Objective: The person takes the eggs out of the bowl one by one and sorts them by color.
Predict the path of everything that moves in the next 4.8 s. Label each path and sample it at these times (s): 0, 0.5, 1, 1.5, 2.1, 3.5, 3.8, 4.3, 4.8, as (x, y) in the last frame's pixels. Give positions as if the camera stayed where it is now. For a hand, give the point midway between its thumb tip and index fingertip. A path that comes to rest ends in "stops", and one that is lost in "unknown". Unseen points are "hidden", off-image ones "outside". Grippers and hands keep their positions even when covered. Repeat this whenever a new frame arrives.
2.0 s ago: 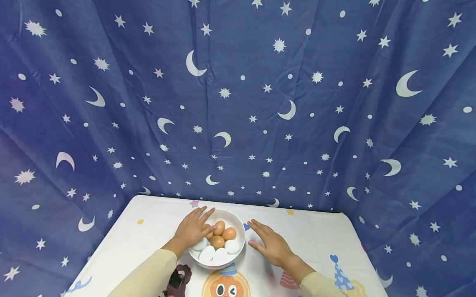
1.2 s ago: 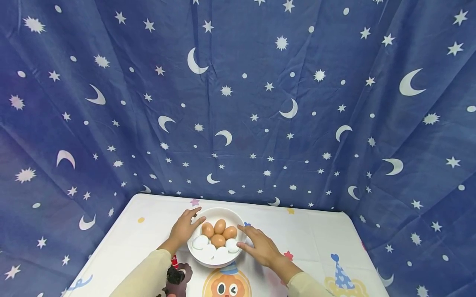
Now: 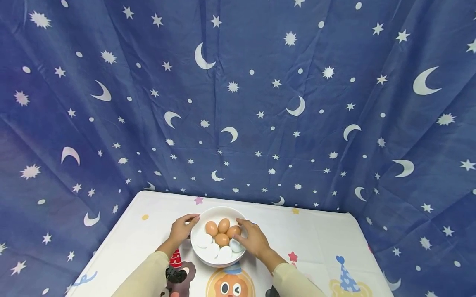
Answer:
brown egg: (234, 232) (233, 231) (233, 230) (233, 231) (233, 232) (237, 223) (242, 223) (247, 224) (252, 224)
right hand: (234, 226) (231, 225) (231, 227) (232, 229) (231, 231) (236, 222) (242, 221) (247, 222) (253, 223)

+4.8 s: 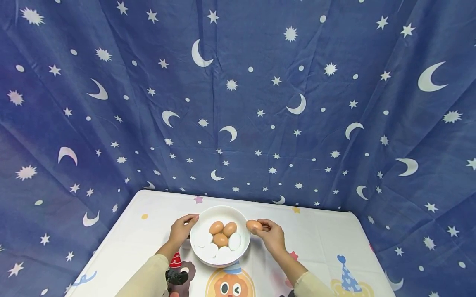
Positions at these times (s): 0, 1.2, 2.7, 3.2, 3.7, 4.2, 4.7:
brown egg: (254, 226) (270, 229) stops
right hand: (254, 224) (270, 228) (272, 228) (261, 216) (236, 217) (231, 221) (229, 223)

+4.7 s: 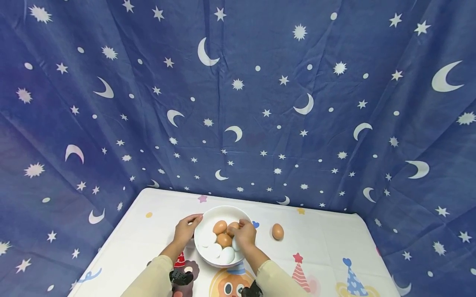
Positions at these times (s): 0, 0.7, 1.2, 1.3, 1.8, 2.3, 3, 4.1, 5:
brown egg: (233, 229) (232, 227) (232, 226) (231, 226) (231, 226) (232, 226) (232, 226) (249, 230) (293, 230)
right hand: (233, 224) (231, 224) (230, 225) (230, 225) (230, 225) (231, 225) (232, 226) (250, 228) (293, 228)

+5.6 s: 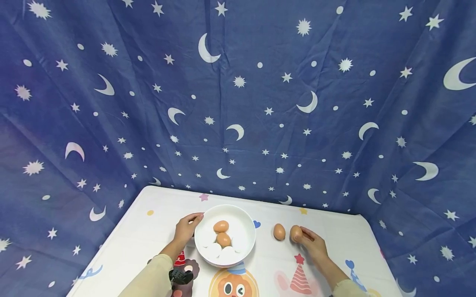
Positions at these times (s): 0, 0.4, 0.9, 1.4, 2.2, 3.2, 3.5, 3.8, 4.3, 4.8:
right hand: (297, 230) (295, 232) (295, 231) (294, 230) (292, 213) (224, 215) (224, 218) (222, 219) (220, 223) (219, 224)

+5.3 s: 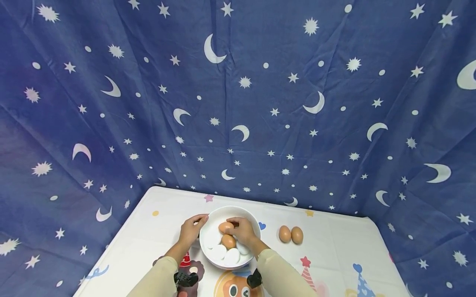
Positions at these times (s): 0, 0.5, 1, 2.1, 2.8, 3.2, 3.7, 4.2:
brown egg: (226, 228) (226, 227) (227, 226) (247, 232) (275, 235) (299, 236) (315, 236) (314, 237)
right hand: (225, 226) (225, 225) (225, 224) (246, 230) (274, 231) (300, 232) (316, 233) (315, 234)

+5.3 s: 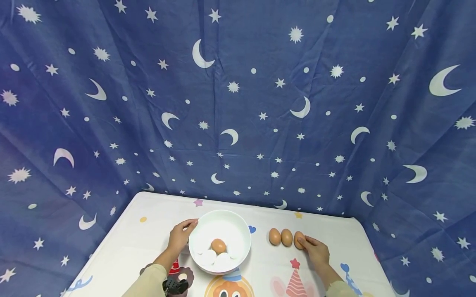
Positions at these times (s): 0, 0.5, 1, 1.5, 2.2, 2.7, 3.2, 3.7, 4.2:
right hand: (302, 236) (302, 237) (306, 235) (286, 223) (236, 223) (220, 232) (218, 236) (215, 243) (214, 245)

